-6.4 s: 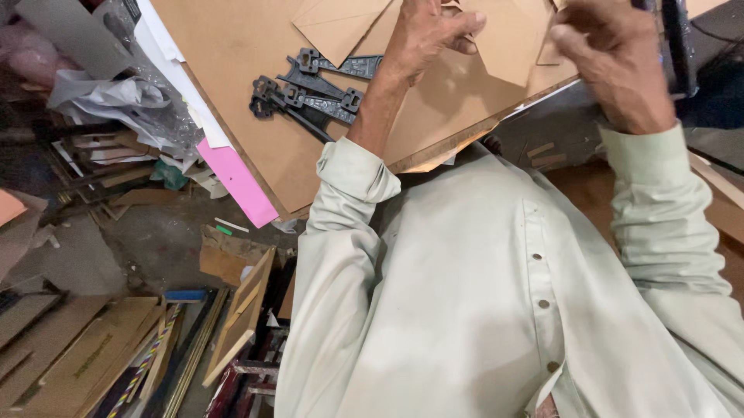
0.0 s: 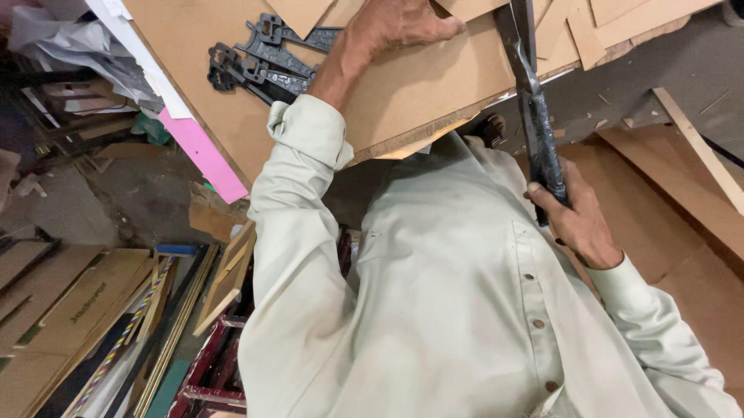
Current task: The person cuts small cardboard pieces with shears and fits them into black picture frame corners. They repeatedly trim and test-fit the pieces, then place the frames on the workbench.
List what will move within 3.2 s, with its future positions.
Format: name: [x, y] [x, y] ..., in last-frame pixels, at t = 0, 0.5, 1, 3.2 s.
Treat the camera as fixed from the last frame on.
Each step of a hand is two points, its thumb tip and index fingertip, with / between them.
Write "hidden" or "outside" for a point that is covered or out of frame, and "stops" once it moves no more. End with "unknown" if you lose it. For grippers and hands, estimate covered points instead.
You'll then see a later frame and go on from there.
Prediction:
large black metal shears: [531, 93] [529, 91] [643, 60] outside
angled cardboard stand piece: [474, 7] [477, 18] outside outside
left hand: [452, 27]/[436, 15] [457, 32]/[445, 20] outside outside
right hand: [532, 186]/[540, 171] [527, 177]/[535, 189] [582, 172]/[582, 179] outside

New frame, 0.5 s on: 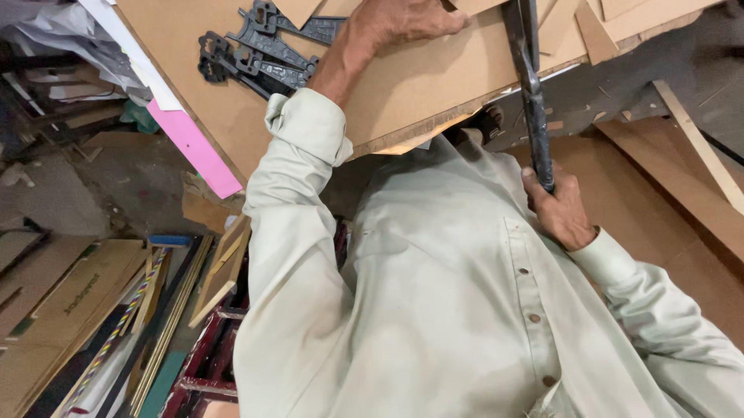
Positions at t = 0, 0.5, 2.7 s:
large black metal shears: [531, 84] [650, 54] outside
angled cardboard stand piece: [479, 6] outside outside
left hand: [458, 21]/[446, 8] outside outside
right hand: [527, 172]/[535, 184] [584, 169]/[583, 176] outside

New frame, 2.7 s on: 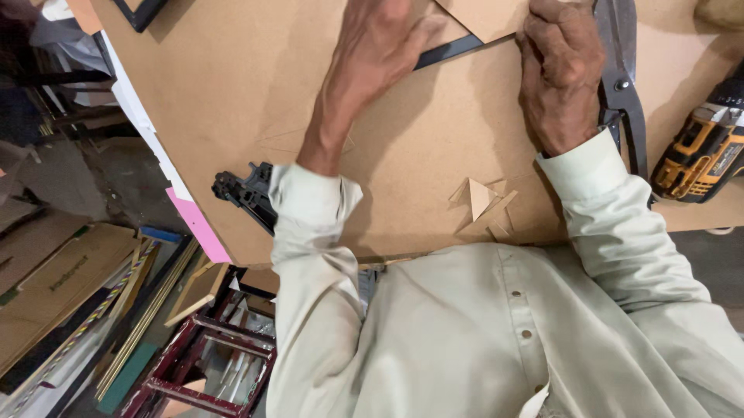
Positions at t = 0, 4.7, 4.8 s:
left hand: [420, 19]/outside outside outside

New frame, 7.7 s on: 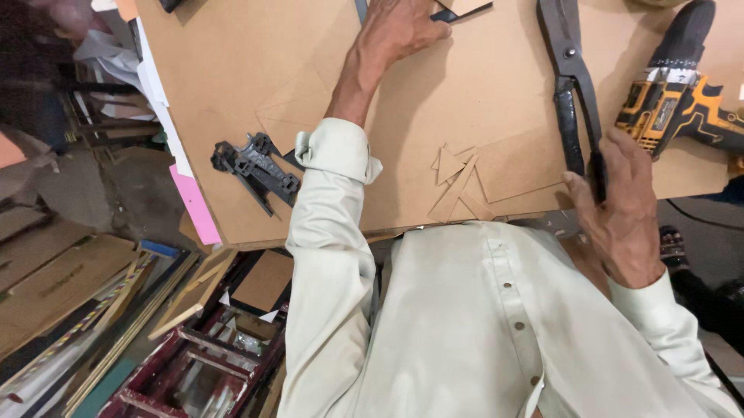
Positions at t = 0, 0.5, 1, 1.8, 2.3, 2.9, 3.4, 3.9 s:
large black metal shears: [573, 79] [565, 90] [560, 99] [537, 79] [537, 79] [553, 93] [583, 95] [588, 196]
angled cardboard stand piece: [463, 6] [459, 6] [456, 6] outside outside outside hidden hidden
right hand: [570, 178]/[602, 141] [567, 215]/[592, 186] [544, 198]/[575, 169] [511, 266]/[532, 258] [516, 185]/[568, 161] [551, 206]/[588, 174] [568, 211]/[616, 198] [556, 235]/[592, 222]

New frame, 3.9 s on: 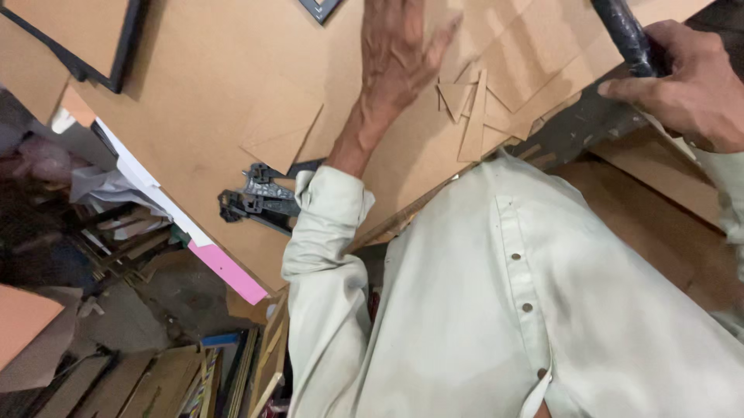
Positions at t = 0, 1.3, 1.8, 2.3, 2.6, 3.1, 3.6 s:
large black metal shears: [622, 29] [519, 103] [536, 97] [527, 100] [521, 107] [505, 104] [503, 98]
angled cardboard stand piece: hidden hidden hidden outside [433, 39] [446, 55] [448, 54]
right hand: [609, 87]/[643, 52] [542, 200]/[535, 198] [558, 187]/[550, 184] [550, 187]/[542, 172] [545, 195]/[539, 178] [527, 191]/[520, 173] [528, 185]/[523, 166]

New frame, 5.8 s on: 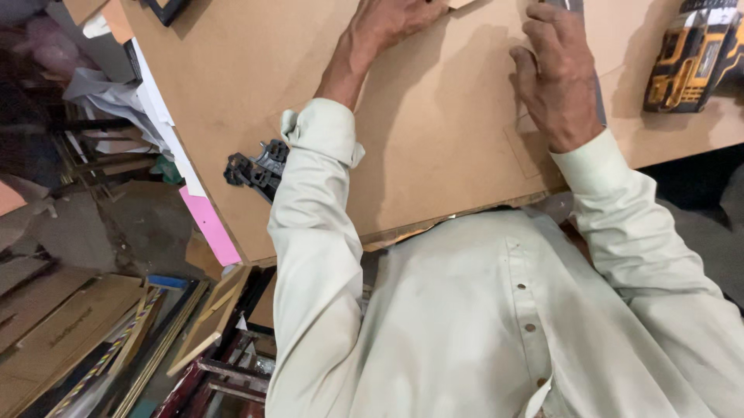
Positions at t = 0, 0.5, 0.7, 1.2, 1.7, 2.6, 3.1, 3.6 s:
angled cardboard stand piece: [463, 3] outside outside outside outside outside outside hidden
left hand: [435, 13]/[430, 6] [441, 4]/outside [446, 4]/outside outside outside outside outside [355, 96]/[345, 78]
right hand: [521, 52]/[530, 32] outside outside outside outside outside outside [490, 181]/[488, 165]

